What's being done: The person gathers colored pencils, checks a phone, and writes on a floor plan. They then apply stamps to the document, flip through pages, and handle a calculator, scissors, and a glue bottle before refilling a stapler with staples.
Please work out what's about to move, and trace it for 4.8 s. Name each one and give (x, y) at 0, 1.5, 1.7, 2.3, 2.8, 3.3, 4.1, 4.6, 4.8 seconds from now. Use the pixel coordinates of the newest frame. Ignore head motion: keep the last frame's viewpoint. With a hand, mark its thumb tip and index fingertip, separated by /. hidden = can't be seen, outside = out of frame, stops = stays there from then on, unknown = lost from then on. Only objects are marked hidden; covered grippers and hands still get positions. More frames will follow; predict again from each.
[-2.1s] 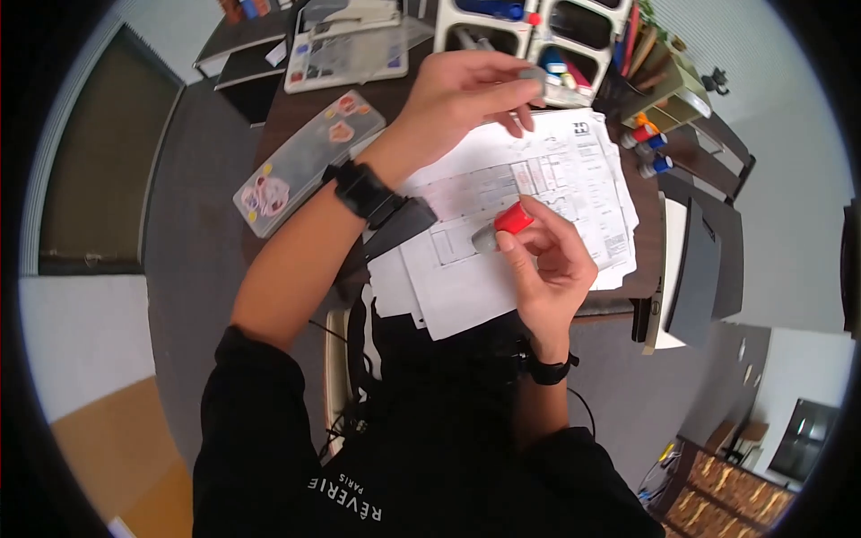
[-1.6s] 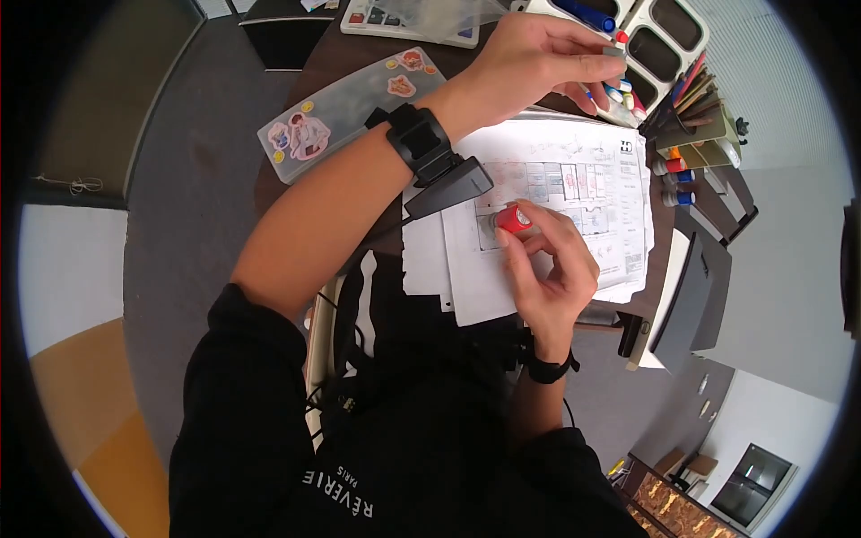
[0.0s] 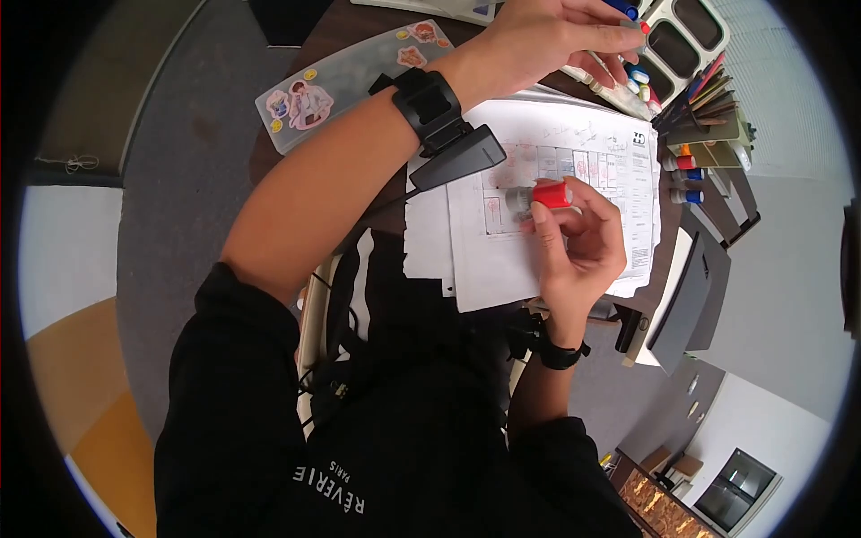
red and gray round stamp: (541, 198) (524, 204) (519, 204) (568, 197) (552, 201) (540, 204) (565, 199) (604, 203) (627, 203)
gray stamp cap: (631, 34) hidden (634, 36) (636, 44) (640, 53) (642, 59) (638, 57) (640, 60) (635, 55)
right hand: (531, 210)/(563, 184) (522, 215)/(541, 192) (520, 215)/(535, 194) (554, 211)/(583, 186) (539, 215)/(565, 191) (536, 214)/(554, 193) (555, 211)/(579, 193) (602, 211)/(628, 191) (632, 212)/(647, 191)

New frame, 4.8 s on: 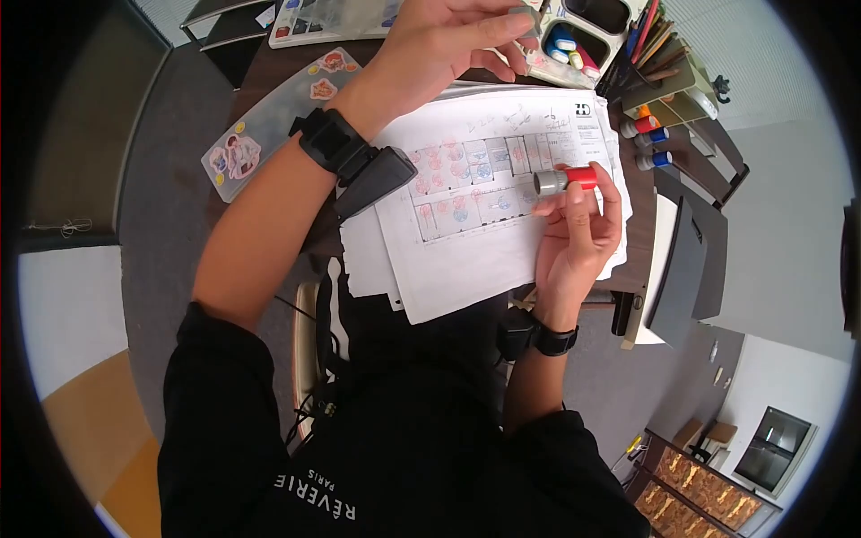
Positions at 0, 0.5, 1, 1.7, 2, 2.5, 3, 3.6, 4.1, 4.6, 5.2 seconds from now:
red and gray round stamp: (566, 180) (525, 185) (510, 184) (545, 174) (538, 177) (520, 177) (567, 177) (547, 174) (533, 174) (572, 173) (558, 171)
gray stamp cap: (526, 20) (531, 27) (551, 50) (546, 44) (540, 41) (539, 39) (533, 36) (533, 35) (544, 49) (543, 52) (550, 55)
left hand: (521, 19)/(536, 23) (523, 27)/(537, 29) (537, 48)/(557, 47) (534, 46)/(554, 45) (526, 41)/(546, 41) (526, 43)/(544, 43) (525, 38)/(540, 44) (525, 38)/(540, 42) (529, 51)/(551, 49) (512, 48)/(540, 41) (536, 53)/(556, 55)
right hand: (571, 188)/(588, 162) (514, 198)/(537, 171) (506, 198)/(523, 175) (542, 185)/(571, 159) (529, 188)/(553, 167) (516, 190)/(532, 169) (561, 184)/(590, 164) (539, 186)/(562, 164) (529, 187)/(544, 165) (564, 180)/(592, 164) (551, 182)/(570, 164)

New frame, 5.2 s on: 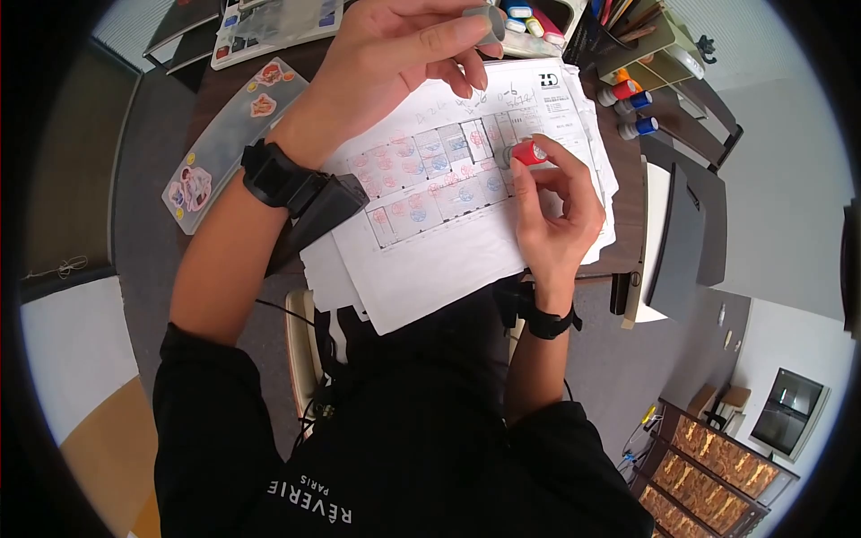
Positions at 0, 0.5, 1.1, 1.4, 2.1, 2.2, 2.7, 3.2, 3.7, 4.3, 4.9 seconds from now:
red and gray round stamp: (522, 153) (513, 153) (547, 152) (537, 151) (529, 150) (527, 152) (567, 152) (553, 147) (547, 147) (572, 147) (566, 143)
left hand: (468, 25)/(496, 23) (446, 22)/(481, 12) (447, 31)/(483, 17) (447, 25)/(483, 12) (453, 18)/(481, 14) (436, 15)/(469, 7) (437, 22)/(471, 7) unknown
right hand: (515, 166)/(534, 144) (510, 166)/(526, 145) (541, 159)/(569, 140) (532, 161)/(554, 138) (523, 161)/(540, 140) (521, 162)/(536, 142) (565, 157)/(593, 142) (552, 156)/(576, 135) (543, 158)/(561, 137) (563, 155)/(591, 139) (564, 152)/(588, 136)

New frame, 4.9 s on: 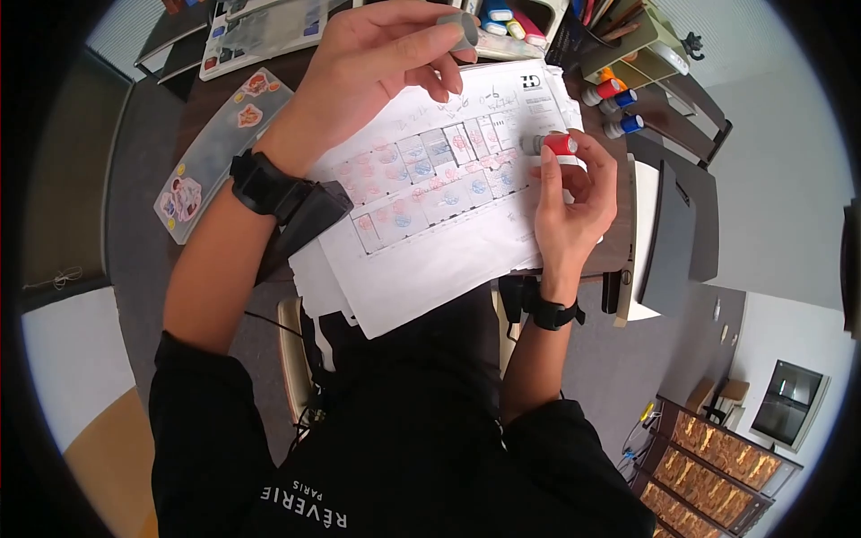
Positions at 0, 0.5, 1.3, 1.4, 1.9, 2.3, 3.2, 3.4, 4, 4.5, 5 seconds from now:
red and gray round stamp: (549, 144) (535, 143) (615, 164) (669, 163) (557, 75) (552, 99) (531, 115) (531, 112) (519, 113) (535, 104) (556, 96)
gray stamp cap: (459, 31) (467, 38) (454, 27) (455, 24) (449, 25) (470, 47) (455, 32) (457, 30) (461, 31) (454, 29) (454, 31)
left hand: (420, 34)/(461, 19) (427, 38)/(471, 28) (425, 30)/(456, 18) (429, 27)/(461, 16) (430, 27)/(457, 16) (451, 47)/(479, 33) (432, 31)/(465, 18) (431, 30)/(468, 19) (437, 32)/(473, 21) (427, 28)/(464, 18) (428, 27)/(464, 20)
right hand: (547, 153)/(571, 135) (534, 155)/(547, 136) (610, 170)/(645, 160) (662, 166)/(702, 156) (560, 81)/(567, 52) (548, 115)/(557, 87) (534, 129)/(528, 100) (535, 127)/(529, 100) (523, 128)/(515, 99) (538, 119)/(539, 85) (553, 111)/(555, 78)

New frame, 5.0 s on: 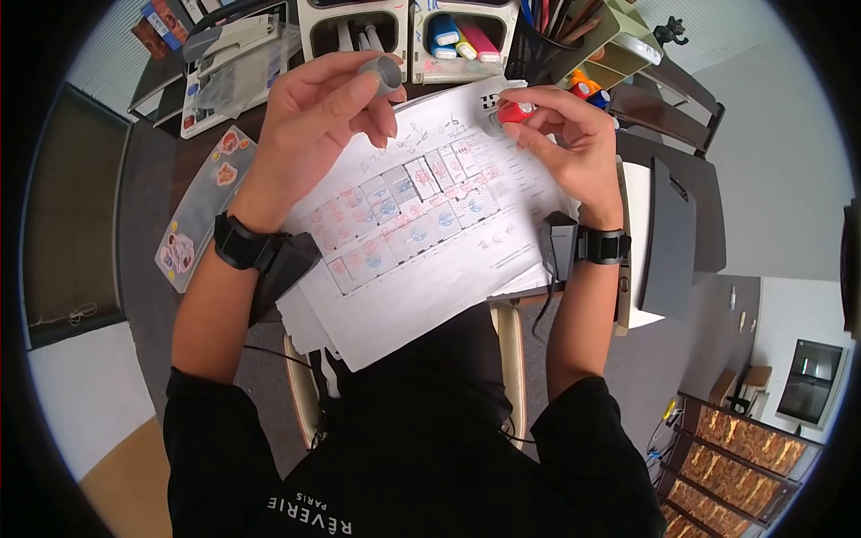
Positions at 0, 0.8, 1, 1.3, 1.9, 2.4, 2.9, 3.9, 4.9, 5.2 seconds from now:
red and gray round stamp: (510, 116) (520, 105) (529, 92) (524, 83) (531, 80) (536, 81) (521, 92) (506, 102) (497, 99) (521, 86)
gray stamp cap: (382, 75) (381, 75) (378, 72) (389, 80) (400, 88) (409, 107) (416, 117) (415, 115) (417, 111) (415, 106)
left hand: (352, 81)/(394, 60) (353, 82)/(390, 55) (350, 81)/(387, 54) (360, 85)/(402, 63) (385, 97)/(407, 76) (407, 120)/(418, 101) (413, 131)/(425, 109) (416, 131)/(423, 113) (415, 125)/(421, 105) (411, 119)/(419, 98)
right hand: (510, 131)/(506, 98) (519, 117)/(520, 90) (524, 108)/(528, 77) (519, 99)/(525, 70) (523, 92)/(534, 63) (528, 93)/(540, 65) (517, 102)/(523, 75) (504, 113)/(501, 86) (497, 109)/(493, 84) (516, 97)/(521, 71)

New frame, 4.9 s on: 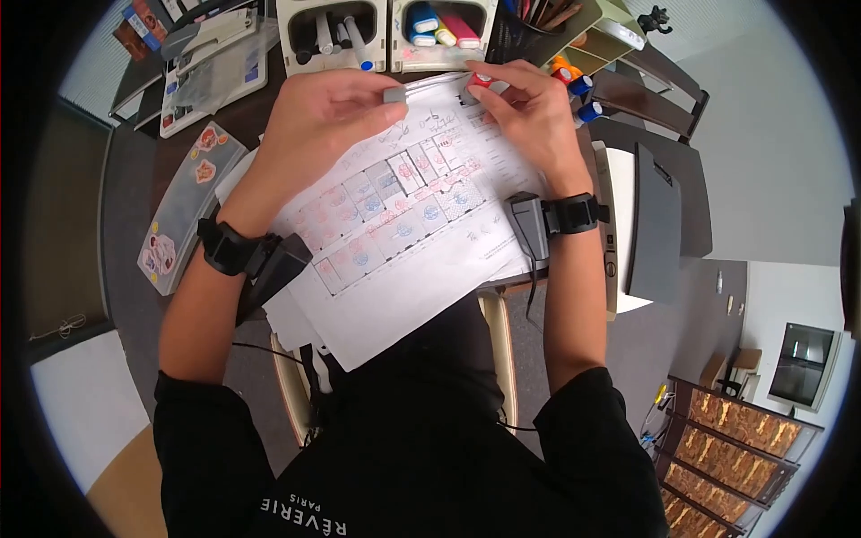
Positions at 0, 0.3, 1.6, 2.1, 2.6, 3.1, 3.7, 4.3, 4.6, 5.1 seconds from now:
red and gray round stamp: (478, 85) (501, 72) (504, 91) (495, 96) (502, 93) (506, 88) (490, 96) (483, 98) (481, 101) (503, 87)
gray stamp cap: (396, 98) (393, 93) (391, 86) (387, 83) (384, 81) stops
left hand: (393, 112)/(400, 93) (389, 106)/(397, 85) (383, 97)/(398, 74) (382, 95)/(397, 74) (381, 93)/(394, 73) (379, 93)/(394, 71) (375, 88)/(389, 67) stops
right hand: (478, 95)/(473, 70) (497, 82)/(501, 56) (510, 100)/(502, 74) (502, 105)/(494, 82) (506, 100)/(503, 80) (510, 94)/(508, 71) (494, 104)/(490, 79) (489, 107)/(481, 82) (484, 108)/(477, 86) (504, 95)/(506, 70)

